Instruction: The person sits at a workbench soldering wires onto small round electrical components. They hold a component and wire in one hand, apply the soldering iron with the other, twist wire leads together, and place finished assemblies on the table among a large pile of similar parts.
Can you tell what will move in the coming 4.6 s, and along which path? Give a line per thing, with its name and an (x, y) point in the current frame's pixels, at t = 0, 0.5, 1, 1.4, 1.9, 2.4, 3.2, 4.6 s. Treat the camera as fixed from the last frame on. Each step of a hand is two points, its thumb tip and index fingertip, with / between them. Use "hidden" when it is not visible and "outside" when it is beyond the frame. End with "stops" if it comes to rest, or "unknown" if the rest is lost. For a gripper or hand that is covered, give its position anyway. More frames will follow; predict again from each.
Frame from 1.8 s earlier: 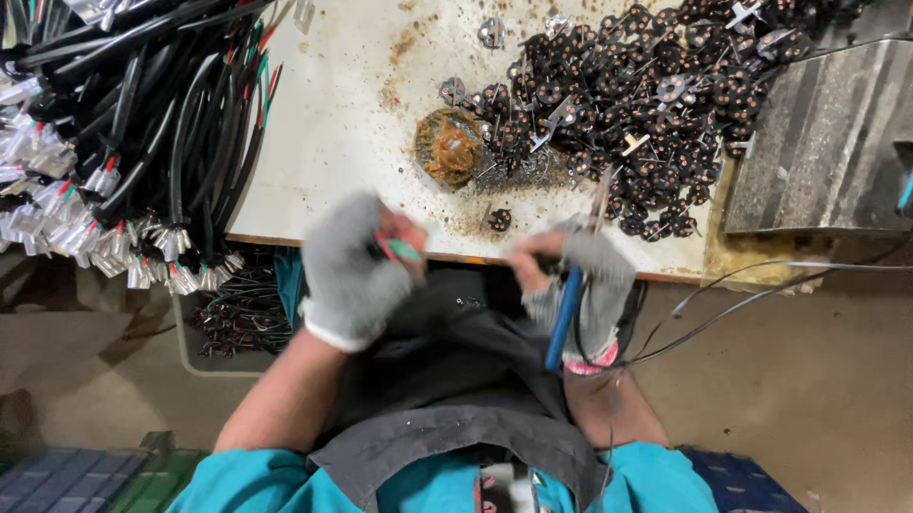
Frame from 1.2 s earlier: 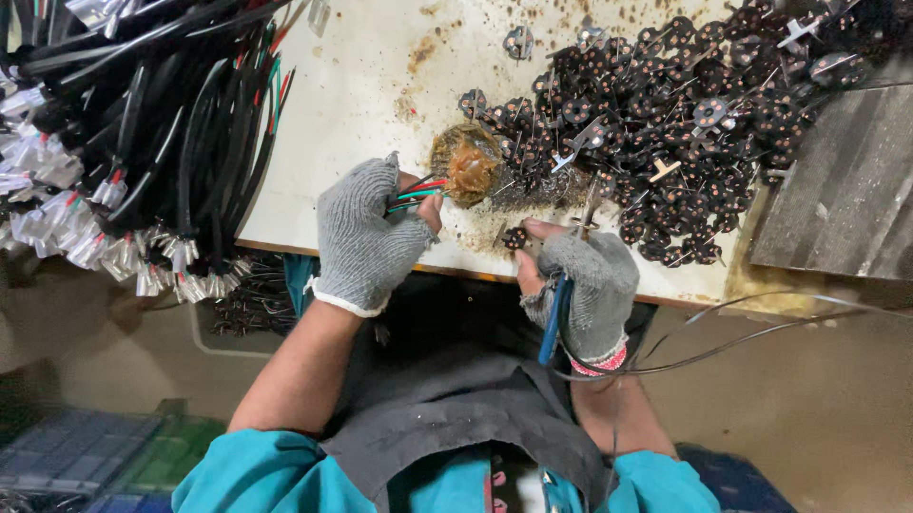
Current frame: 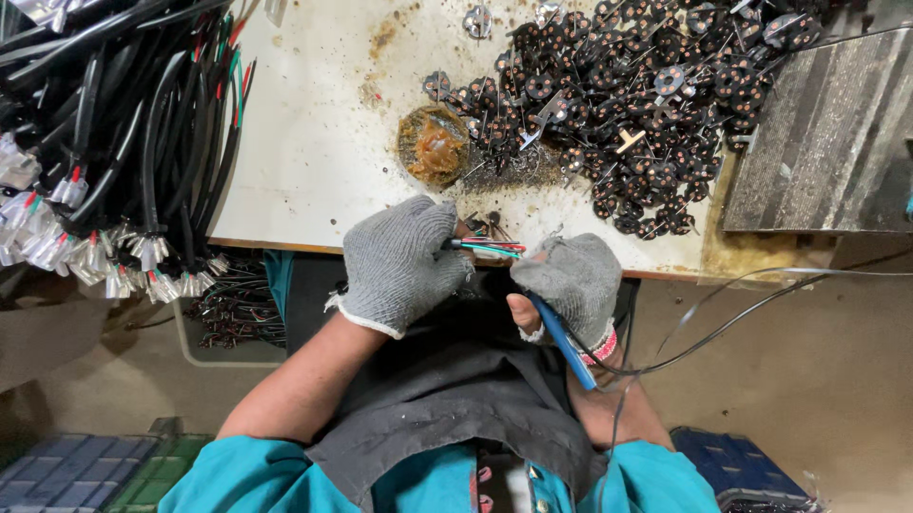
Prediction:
blue-handled soldering iron: (542, 305) (539, 303) (546, 309) (553, 310) (541, 315) (546, 312) (556, 255) (574, 258)
small round black component: (476, 227) (479, 228) (481, 229) (485, 229) (484, 228) (484, 228) (482, 223) (490, 243)
left hand: (462, 251)/(455, 238) (483, 254)/(456, 237) (467, 254)/(460, 236) (471, 251)/(463, 234) (471, 253)/(462, 235) (478, 254)/(465, 235) (473, 245)/(460, 230) (474, 258)/(452, 259)
right hand: (507, 295)/(520, 277) (504, 292)/(509, 265) (510, 292)/(512, 265) (518, 294)/(520, 266) (520, 294)/(512, 275) (518, 298)/(514, 276) (516, 248)/(536, 212) (500, 264)/(546, 238)

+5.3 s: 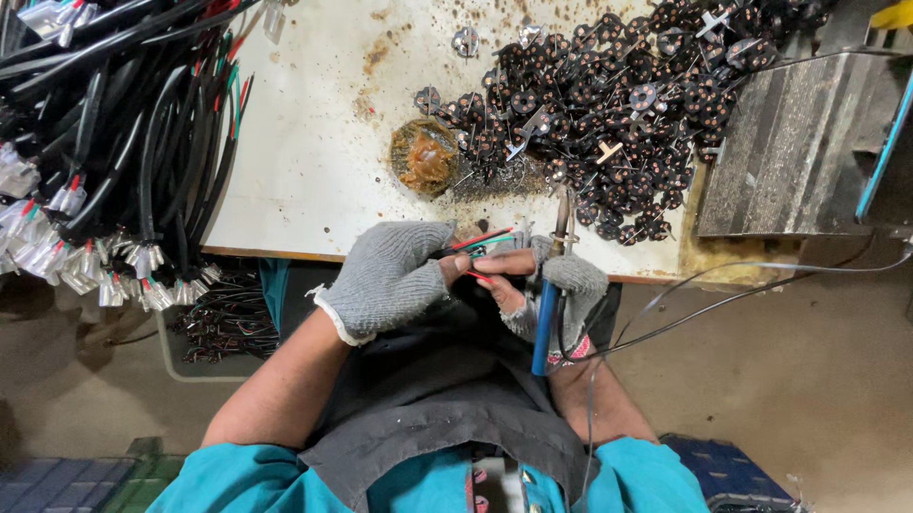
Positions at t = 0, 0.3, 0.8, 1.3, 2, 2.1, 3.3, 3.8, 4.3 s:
blue-handled soldering iron: (551, 284) (561, 282) (562, 275) (563, 281) (562, 262) (561, 264) (535, 282) (542, 266) (534, 258)
bunch of black cables with red and green leads: (442, 254) (444, 264) (443, 260) (434, 268) (355, 201) (358, 203) (412, 269) (425, 257) (418, 260)
small round black component: (478, 249) (490, 245) (483, 236) (469, 224) (368, 159) (367, 159) (459, 257) (471, 245) hidden
left hand: (462, 265)/(446, 264) (474, 281)/(471, 261) (477, 270)/(467, 257) (474, 283)/(455, 270) (394, 203)/(377, 206) (397, 202)/(377, 204) (433, 296)/(432, 290) (452, 273)/(446, 273) (450, 272)/(428, 268)
right hand: (483, 276)/(487, 261) (496, 278)/(501, 271) (495, 264)/(498, 260) (495, 278)/(526, 265) (505, 237)/(553, 235) (505, 241)/(535, 238) (463, 287)/(487, 251) (468, 271)/(501, 252) (483, 251)/(502, 228)

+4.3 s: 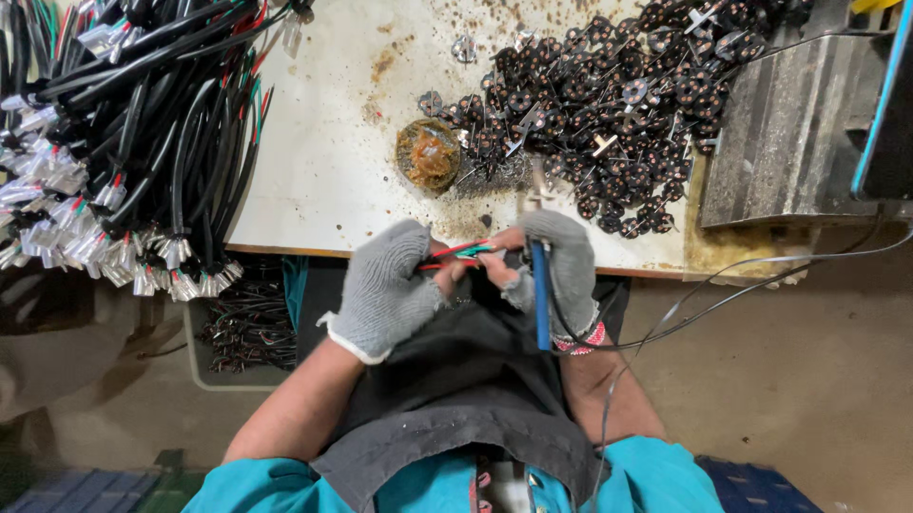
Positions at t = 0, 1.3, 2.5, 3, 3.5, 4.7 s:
blue-handled soldering iron: (539, 256) (507, 270) (530, 314) (524, 330) (526, 313) (528, 318)
bunch of black cables with red and green leads: (427, 261) (425, 248) (437, 250) stops
left hand: (458, 272)/(437, 268) (453, 248)/(432, 242) (458, 248)/(436, 244) (458, 255)/(438, 246) (461, 246)/(438, 242) (463, 246)/(441, 242)
right hand: (489, 251)/(507, 229) (469, 256)/(480, 251) (501, 300)/(501, 283) (508, 311)/(497, 293) (495, 302)/(496, 279) (499, 308)/(498, 286)

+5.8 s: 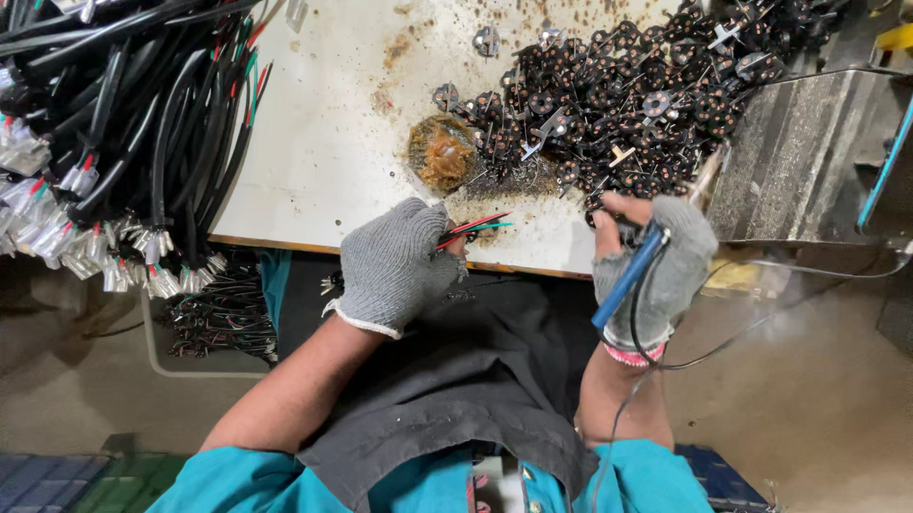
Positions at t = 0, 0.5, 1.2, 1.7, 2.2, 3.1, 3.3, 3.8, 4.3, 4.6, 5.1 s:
blue-handled soldering iron: (652, 242) (563, 280) (546, 242) (530, 245) (532, 252) (554, 291) (559, 300) (558, 306) (565, 309) stops
bunch of black cables with red and green leads: (441, 241) (445, 241) (425, 237) (428, 236) (417, 231) (424, 287) (436, 294) (451, 296) (435, 311) (440, 299) (444, 306)
small round black component: (469, 235) (470, 237) (453, 233) (453, 233) (455, 228) (435, 243) (421, 236) (439, 240) (454, 245) (451, 239) (459, 246)
small round black component: (596, 217) hidden hidden hidden (503, 213) stops
left hand: (461, 238)/(438, 235) (462, 239)/(439, 235) (446, 236)/(423, 236) (444, 236)/(425, 234) (446, 233)/(419, 229) (440, 312)/(453, 296) (444, 303)/(443, 294) (457, 303)/(456, 298) (473, 329)/(467, 302) (461, 302)/(451, 287) (464, 311)/(454, 302)
right hand: (599, 213)/(639, 207) (535, 245)/(568, 227) (509, 233)/(520, 220) (509, 232)/(511, 226) (495, 232)/(508, 232) (483, 296)/(495, 256) (481, 308)/(499, 285) (485, 298)/(491, 292) (487, 307)/(493, 301) (485, 304)/(494, 300) (490, 319)/(498, 308)

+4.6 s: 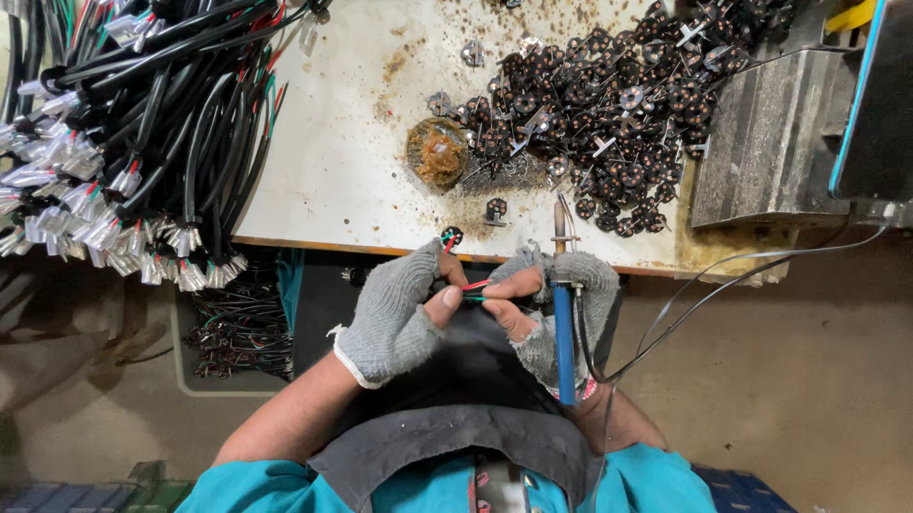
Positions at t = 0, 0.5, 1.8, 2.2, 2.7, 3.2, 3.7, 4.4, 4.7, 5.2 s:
blue-handled soldering iron: (562, 299) (563, 300) (559, 293) (541, 244) (526, 249) (515, 259) (522, 282) (519, 305) (518, 308) (519, 314)
bunch of black cables with red and green leads: (442, 294) (447, 301) (443, 302) (365, 204) (367, 202) (352, 259) (415, 247) (425, 251) (428, 255) (435, 254)
small round black component: (451, 237) (459, 244) (427, 221) (378, 158) (379, 157) (376, 214) (415, 194) stops
small round black component: (495, 209) (495, 209) (495, 209) (495, 209) (489, 215) (463, 239) (453, 236) stops
left hand: (462, 294)/(453, 283) (466, 304)/(457, 297) (465, 303)/(458, 293) (409, 200)/(394, 199) (411, 201)/(394, 200) (396, 266)/(384, 256) (446, 248)/(429, 243) (448, 250)/(431, 247) (449, 254)/(435, 252) (450, 255)/(439, 248)
right hand: (486, 299)/(495, 294) (490, 310)/(498, 300) (489, 287)/(498, 286) (518, 223)/(511, 202) (502, 237)/(494, 210) (457, 251)/(479, 230) (489, 297)/(503, 244) (489, 294)/(492, 277) stops

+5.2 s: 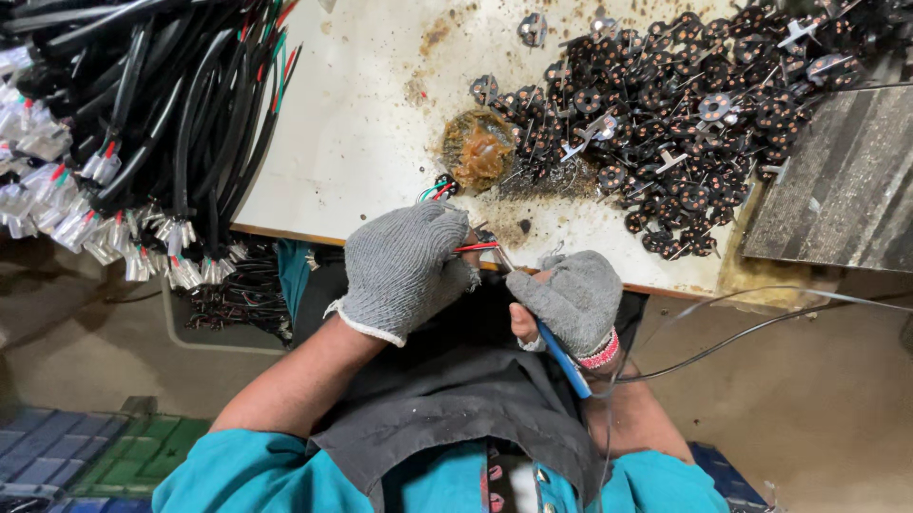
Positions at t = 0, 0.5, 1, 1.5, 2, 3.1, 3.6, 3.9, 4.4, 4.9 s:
blue-handled soldering iron: (541, 321) (547, 319) (541, 326) (536, 323) (578, 273) (564, 241) (563, 242) (566, 260) (574, 255) (588, 257)
bunch of black cables with red and green leads: (456, 249) (453, 248) (456, 251) (455, 249) (457, 242) (454, 241) (455, 247) (450, 267) (443, 262) (386, 206)
small round black component: (447, 184) (446, 185) (447, 186) (446, 184) (448, 179) (448, 176) (447, 178) (465, 214) (451, 198) (366, 131)
small round black component: (485, 239) (485, 239) (486, 239) (486, 238) (486, 235) (483, 229) (483, 231) (482, 225) (479, 215) (408, 143)
left hand: (473, 251)/(462, 244) (472, 251)/(460, 246) (470, 257)/(463, 251) (476, 250)/(455, 248) (480, 244)/(462, 240) (477, 247)/(457, 236) (472, 251)/(461, 235) (479, 273)/(478, 254) (480, 272)/(471, 264) (430, 204)/(410, 209)
right hand: (512, 302)/(512, 283) (516, 304)/(517, 282) (517, 306)/(512, 291) (515, 305)/(513, 289) (543, 277)/(567, 224) (493, 234)/(545, 203) (493, 247)/(510, 234) (498, 262)/(509, 257) (500, 259)/(510, 255) (530, 242)/(539, 241)

